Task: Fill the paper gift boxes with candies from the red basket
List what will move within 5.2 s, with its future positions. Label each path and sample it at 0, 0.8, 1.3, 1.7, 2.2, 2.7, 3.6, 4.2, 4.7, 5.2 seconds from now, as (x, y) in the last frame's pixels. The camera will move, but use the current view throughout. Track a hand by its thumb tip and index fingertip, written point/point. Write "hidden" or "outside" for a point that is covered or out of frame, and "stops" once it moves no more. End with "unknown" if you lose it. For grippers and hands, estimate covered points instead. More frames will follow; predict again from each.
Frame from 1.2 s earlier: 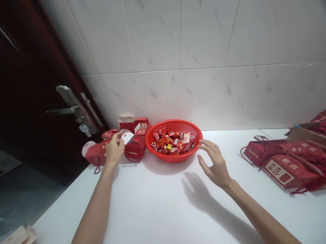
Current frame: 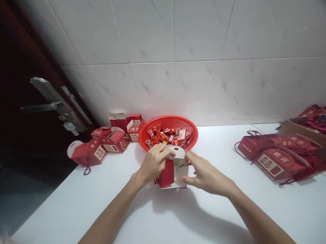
red paper gift box: (172, 172) (171, 195) (176, 180) stops
handful of red wrapped candies: hidden hidden hidden hidden hidden hidden hidden (178, 127) (185, 124) (186, 123)
left hand: (164, 154)/(173, 157) (161, 177)/(173, 173) (162, 172)/(167, 169) (170, 173)/(170, 165) (172, 197)/(171, 161) (169, 169)/(170, 156) (151, 135)/(154, 134) (178, 125)/(179, 126) (165, 141)/(162, 135) (156, 127)/(156, 125)
right hand: (183, 176)/(187, 170) (196, 181)/(183, 176) (188, 174)/(185, 170) (186, 165)/(185, 170) (188, 195)/(180, 160) (185, 184)/(179, 150) (174, 133)/(174, 133) (176, 127)/(177, 129) (182, 124)/(187, 127) (183, 122)/(185, 125)

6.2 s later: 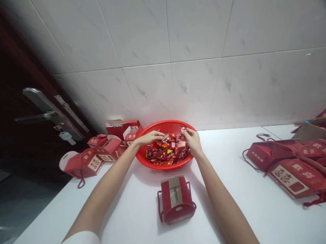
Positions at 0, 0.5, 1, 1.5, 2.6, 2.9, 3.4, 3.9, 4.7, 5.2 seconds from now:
left hand: (165, 139)/(167, 142) (179, 140)/(178, 132) (177, 136)/(177, 132) (152, 146)/(161, 140) (156, 152)/(158, 147) (152, 154)/(154, 149) (174, 131)/(172, 130) (180, 132)/(178, 130) (156, 151)/(161, 146) (157, 149)/(158, 148)
right hand: (181, 130)/(181, 134) (179, 131)/(178, 132) (179, 131)/(180, 130) (183, 131)/(186, 132) (182, 127)/(185, 131) (182, 126)/(186, 132) (178, 128)/(181, 132) (175, 133)/(179, 133) stops

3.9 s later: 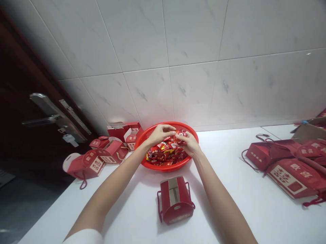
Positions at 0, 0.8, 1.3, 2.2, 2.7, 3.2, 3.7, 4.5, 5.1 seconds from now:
left hand: (179, 133)/(177, 132) (156, 153)/(161, 147) (157, 151)/(158, 150) (166, 142)/(166, 143) (153, 149)/(159, 147) (163, 159)/(162, 155) (170, 137)/(164, 136) (167, 134)/(166, 139) (160, 159)/(164, 150)

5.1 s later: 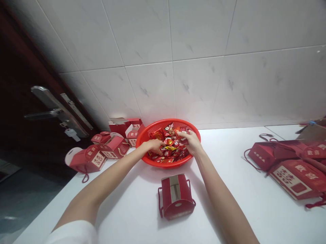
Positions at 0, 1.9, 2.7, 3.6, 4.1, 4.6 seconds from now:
red paper gift box: (176, 197) hidden (171, 210) (172, 211) (175, 212) (174, 209)
handful of red wrapped candies: (178, 131) (169, 205) (176, 195) (187, 201) (181, 206) (180, 206)
right hand: (176, 132)/(179, 133) (175, 206)/(175, 196) (178, 198)/(177, 190) (181, 199)/(187, 194) (182, 203)/(188, 191) (188, 200)/(190, 194)

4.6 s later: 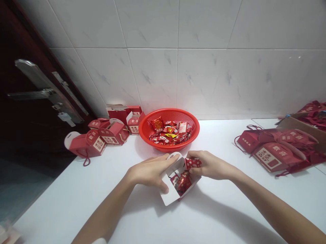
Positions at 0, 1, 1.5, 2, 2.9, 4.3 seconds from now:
red paper gift box: (179, 180) (179, 180) (180, 179) (180, 176) (181, 173) (185, 172)
handful of red wrapped candies: (185, 176) (179, 180) hidden hidden (180, 171) hidden
left hand: (168, 192)/(180, 157) (170, 193)/(181, 165) (171, 190)/(182, 155) (172, 189)/(183, 157) (173, 186)/(181, 155) (183, 165)/(182, 167)
right hand: (191, 171)/(193, 167) (190, 186)/(190, 194) (178, 173)/(176, 173) unknown

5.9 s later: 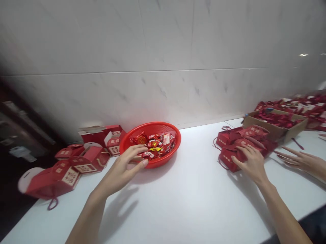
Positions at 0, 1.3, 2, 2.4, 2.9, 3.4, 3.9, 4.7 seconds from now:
red paper gift box: (52, 181) (51, 186) (177, 177) (176, 178) (175, 178) (168, 185) stops
left hand: (148, 159)/(149, 150) (46, 159)/(46, 162) (181, 187)/(183, 187) (174, 184)/(173, 184) (171, 190)/(173, 166) (167, 182)/(172, 171) (149, 157)/(153, 155) (148, 140)/(147, 137)
right hand: (234, 155)/(236, 148) (184, 178)/(180, 175) (184, 174)/(177, 170) (175, 174)/(177, 176) (185, 173)/(184, 168) (179, 159)/(177, 158) (168, 148)/(161, 139) (161, 136)/(157, 131)

